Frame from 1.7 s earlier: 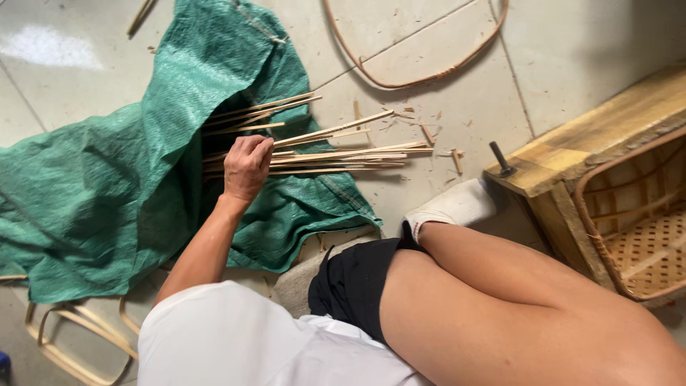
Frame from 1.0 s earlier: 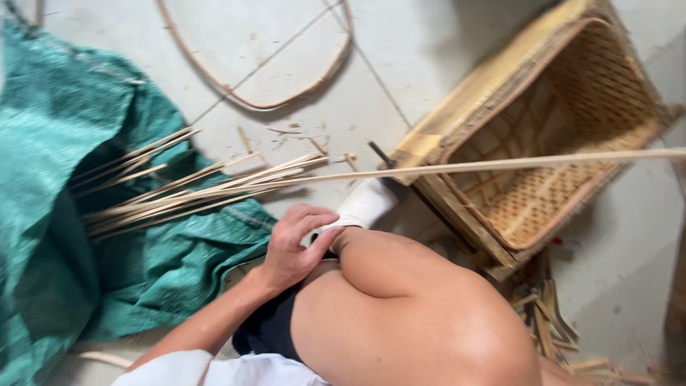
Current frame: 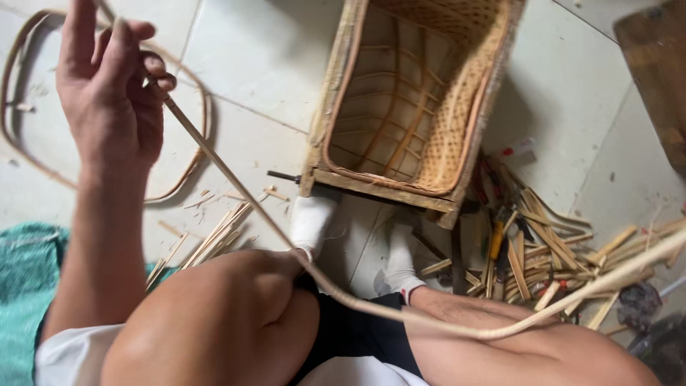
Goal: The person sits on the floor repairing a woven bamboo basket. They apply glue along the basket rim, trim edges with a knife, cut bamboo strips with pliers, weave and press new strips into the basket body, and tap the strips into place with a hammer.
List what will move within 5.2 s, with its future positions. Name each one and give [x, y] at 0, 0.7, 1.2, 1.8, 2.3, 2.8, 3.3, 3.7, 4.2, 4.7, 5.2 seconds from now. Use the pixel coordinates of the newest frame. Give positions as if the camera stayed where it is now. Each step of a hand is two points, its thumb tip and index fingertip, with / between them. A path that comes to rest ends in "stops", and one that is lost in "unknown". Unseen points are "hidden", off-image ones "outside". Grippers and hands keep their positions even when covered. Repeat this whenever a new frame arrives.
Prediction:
long pale bamboo strip: [413, 320] [380, 351] [373, 334] [509, 176] [362, 131] [310, 111] [237, 149] [244, 133] [251, 132] [247, 144] [244, 148]
pruning shears with yellow and black handles: [498, 231] [498, 231] [498, 231] [498, 231] [498, 231] [486, 214] [483, 225] [575, 244] [484, 235] [482, 242] [486, 248]
left hand: [120, 39]/[94, 1] [332, 91]/[342, 51] [260, 154]/[265, 114] [264, 87]/[266, 6] [505, 148]/[514, 128] [453, 170]/[430, 164] [448, 164]/[439, 179] [460, 167]/[458, 176] [471, 192]/[470, 187] [471, 201]/[478, 193] [482, 210]/[488, 201]

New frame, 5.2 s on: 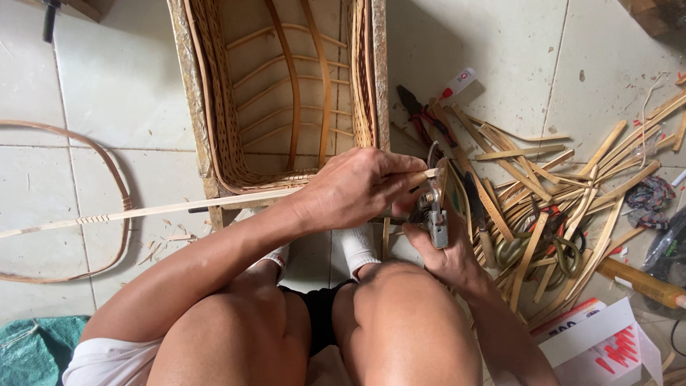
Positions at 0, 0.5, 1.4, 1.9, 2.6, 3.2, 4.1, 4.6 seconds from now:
long pale bamboo strip: [129, 214] [122, 216] [249, 180] [304, 164] [314, 193] [319, 199] [326, 206] [280, 206]
pruning shears with yellow and black handles: [437, 217] [473, 193] [516, 215] stops
left hand: [414, 183]/[424, 167] [416, 173]/[427, 166] [190, 172]/[199, 169] [95, 142]/[85, 136] [228, 87]/[197, 34] [232, 99]/[212, 43] [297, 202]/[268, 211] [369, 201]/[366, 194]
right hand: [410, 227]/[412, 202] [447, 203]/[455, 206] [547, 128]/[531, 123] [560, 192]/[557, 184] unknown

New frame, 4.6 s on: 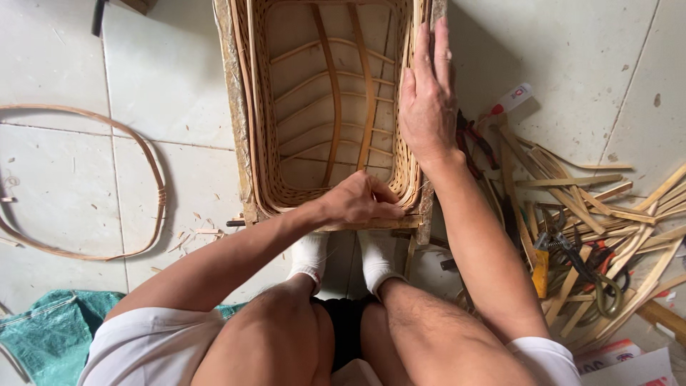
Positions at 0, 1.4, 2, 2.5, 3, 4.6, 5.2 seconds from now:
long pale bamboo strip: [305, 209] [334, 220] [346, 225] [345, 226] hidden [355, 223] [355, 223]
left hand: [395, 213]/[394, 204] outside outside outside unknown
right hand: [408, 72]/[423, 28] [404, 98]/[437, 42] [413, 19]/outside [417, 6]/outside [368, 106]/[377, 88] unknown

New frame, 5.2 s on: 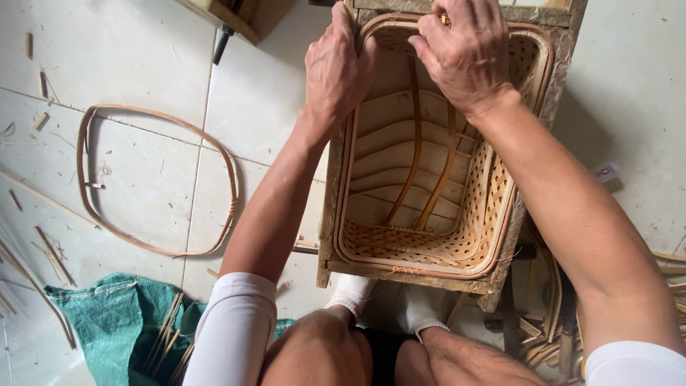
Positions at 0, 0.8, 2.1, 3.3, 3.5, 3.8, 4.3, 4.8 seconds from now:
long pale bamboo strip: [407, 265] [409, 262] [381, 253] [391, 255] [394, 257] [397, 261] [397, 265] [400, 266]
pruning shears with yellow and black handles: [623, 330] [623, 330] [623, 330] [611, 337] [669, 360] outside [685, 229] [465, 133]
left hand: [369, 37]/[349, 22] [370, 33]/[352, 9] [393, 3]/[410, 9] [402, 19]/[417, 11] [407, 22]/[434, 9] [410, 28]/[436, 14] [402, 25]/[434, 16] [411, 37]/[439, 16]
right hand: [417, 32]/[428, 28] [454, 44]/[469, 12] outside [584, 340]/[631, 334] [647, 347]/[649, 346] [632, 303]/[624, 281] [610, 245]/[601, 201] [436, 156]/[435, 142]

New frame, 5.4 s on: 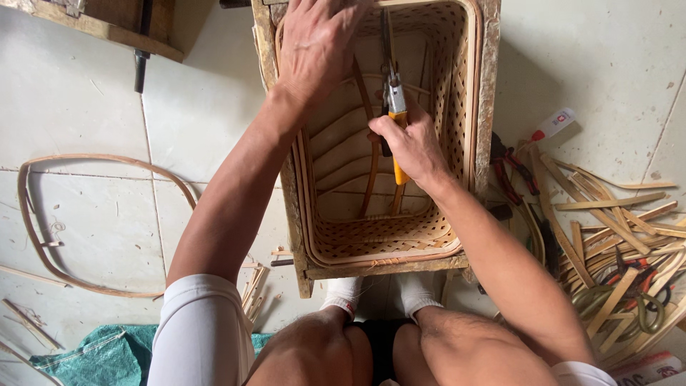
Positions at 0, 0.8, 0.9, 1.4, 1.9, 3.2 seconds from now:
pruning shears with yellow and black handles: [396, 102] [395, 80] [395, 81] [393, 81] [632, 215] [619, 225]
left hand: [343, 23]/outside [339, 33]/outside [341, 32]/outside [341, 33]/outside [344, 15]/[383, 1] [375, 49]/[374, 30]
right hand: [376, 121]/[385, 119] [378, 102]/[387, 103] [380, 101]/[390, 104] [382, 102]/[390, 116] [600, 218]/[638, 221] [387, 28]/[392, 25]

